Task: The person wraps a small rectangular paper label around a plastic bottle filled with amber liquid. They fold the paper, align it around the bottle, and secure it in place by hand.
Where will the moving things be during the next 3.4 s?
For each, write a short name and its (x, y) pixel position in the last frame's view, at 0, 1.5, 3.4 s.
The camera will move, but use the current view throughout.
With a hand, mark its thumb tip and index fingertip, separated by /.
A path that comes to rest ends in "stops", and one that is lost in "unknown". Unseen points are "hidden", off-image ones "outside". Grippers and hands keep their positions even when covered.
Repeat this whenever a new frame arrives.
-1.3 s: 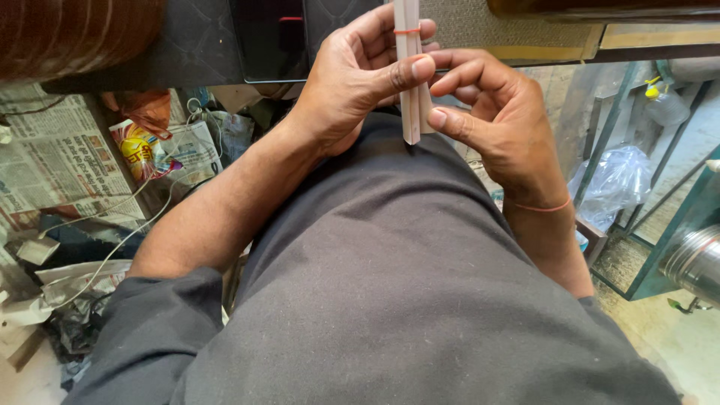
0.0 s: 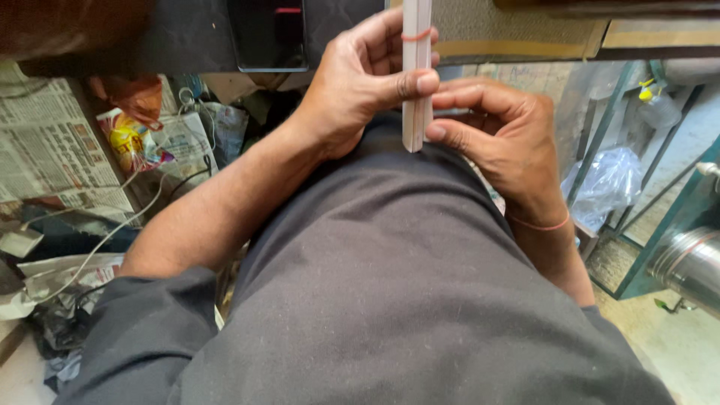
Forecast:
rubber-banded bundle of labels: (416, 70) (430, 121) hidden
left hand: (429, 80)/(429, 17) (442, 130)/(441, 70) (336, 115)/(336, 115)
right hand: (432, 127)/(433, 98) (443, 161)/(442, 140) (489, 180)/(484, 170)

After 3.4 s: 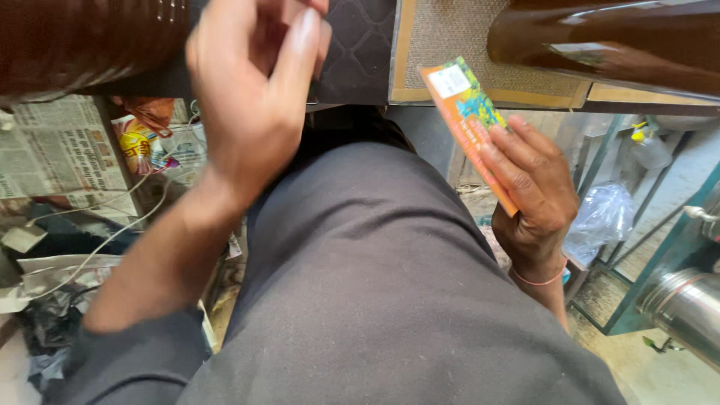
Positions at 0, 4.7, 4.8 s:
thin stack of orange labels: (470, 124) (487, 51) (487, 51)
left hand: (301, 49)/(301, 49) (458, 58)/(459, 55) (396, 106)/(398, 102)
right hand: (492, 160)/(486, 144) (502, 62)/(526, 38) (479, 73)/(508, 62)

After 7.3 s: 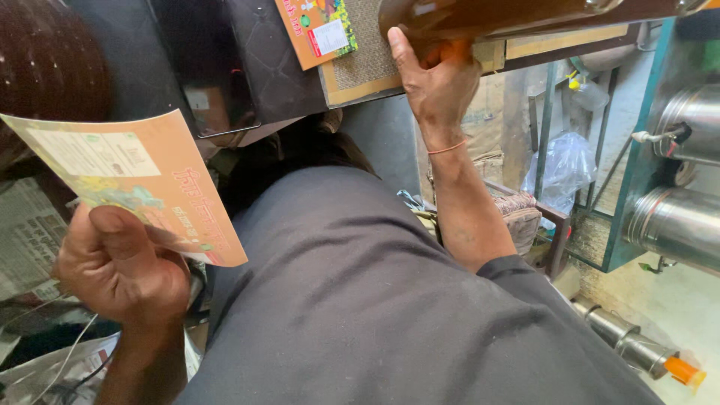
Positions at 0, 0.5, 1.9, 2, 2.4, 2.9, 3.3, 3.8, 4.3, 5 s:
single orange paper label: (141, 186) (152, 165) (308, 162) (331, 161) (387, 201) (449, 212) (416, 200) (399, 204) (388, 220) (341, 190)
plastic bottle of amber liquid: (495, 17) (447, 20) (444, 28) (444, 28) hidden hidden hidden hidden hidden hidden
left hand: (109, 219)/(154, 242) (108, 184)/(145, 218) (283, 152)/(267, 142) (321, 160)/(302, 118) (387, 227)/(367, 159) (412, 266)/(381, 219) (344, 219)/(319, 180) (310, 197)/(306, 150) (342, 224)/(357, 204) (340, 223)/(348, 198)
right hand: (396, 34)/(428, 29) (366, 39)/(403, 25) (383, 169)/(394, 153) (397, 174)/(417, 150) (418, 172)/(429, 180) (462, 195)/(478, 197) (432, 198)/(455, 203) (462, 163)/(488, 134) (381, 212)/(397, 205) (344, 302)/(346, 208)

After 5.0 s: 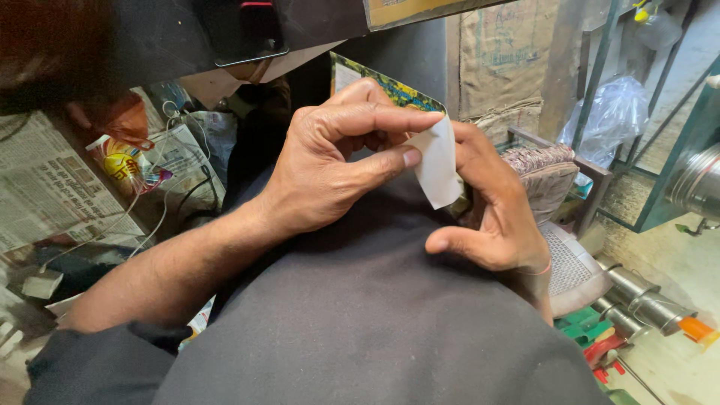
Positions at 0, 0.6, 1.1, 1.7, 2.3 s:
single orange paper label: (419, 118) (462, 113) (496, 93) (548, 131) (496, 178)
white backing paper strip: hidden (549, 95) (486, 230) hidden hidden
left hand: (412, 159)/(428, 127) (383, 146)/(393, 99) (422, 118)/(434, 102) (458, 136)/(456, 120) (467, 158)/(481, 145)
right hand: (416, 250)/(422, 141) (601, 110)/(578, 119) (587, 228)/(582, 218) (563, 198)/(582, 202) (521, 192)/(532, 188)

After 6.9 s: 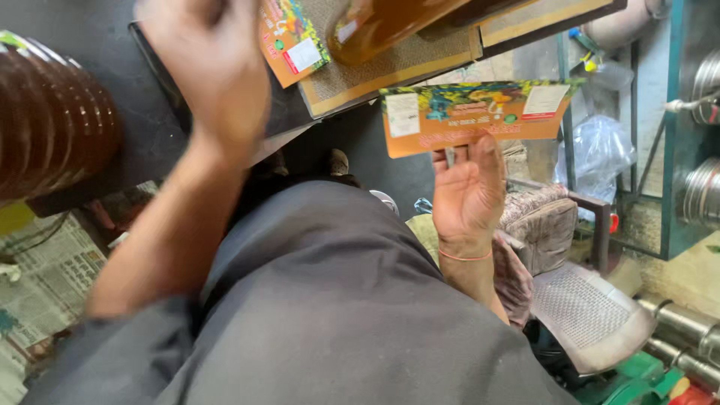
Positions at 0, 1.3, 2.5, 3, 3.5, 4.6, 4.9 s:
single orange paper label: (475, 115) (381, 165) hidden hidden hidden (390, 77) (378, 80)
plastic bottle of amber liquid: (388, 23) hidden hidden hidden hidden (443, 74) (448, 83)
left hand: (274, 23)/(266, 19) (344, 144)/(334, 146) unknown
right hand: (490, 154)/(485, 128) (408, 187)/(423, 158) unknown

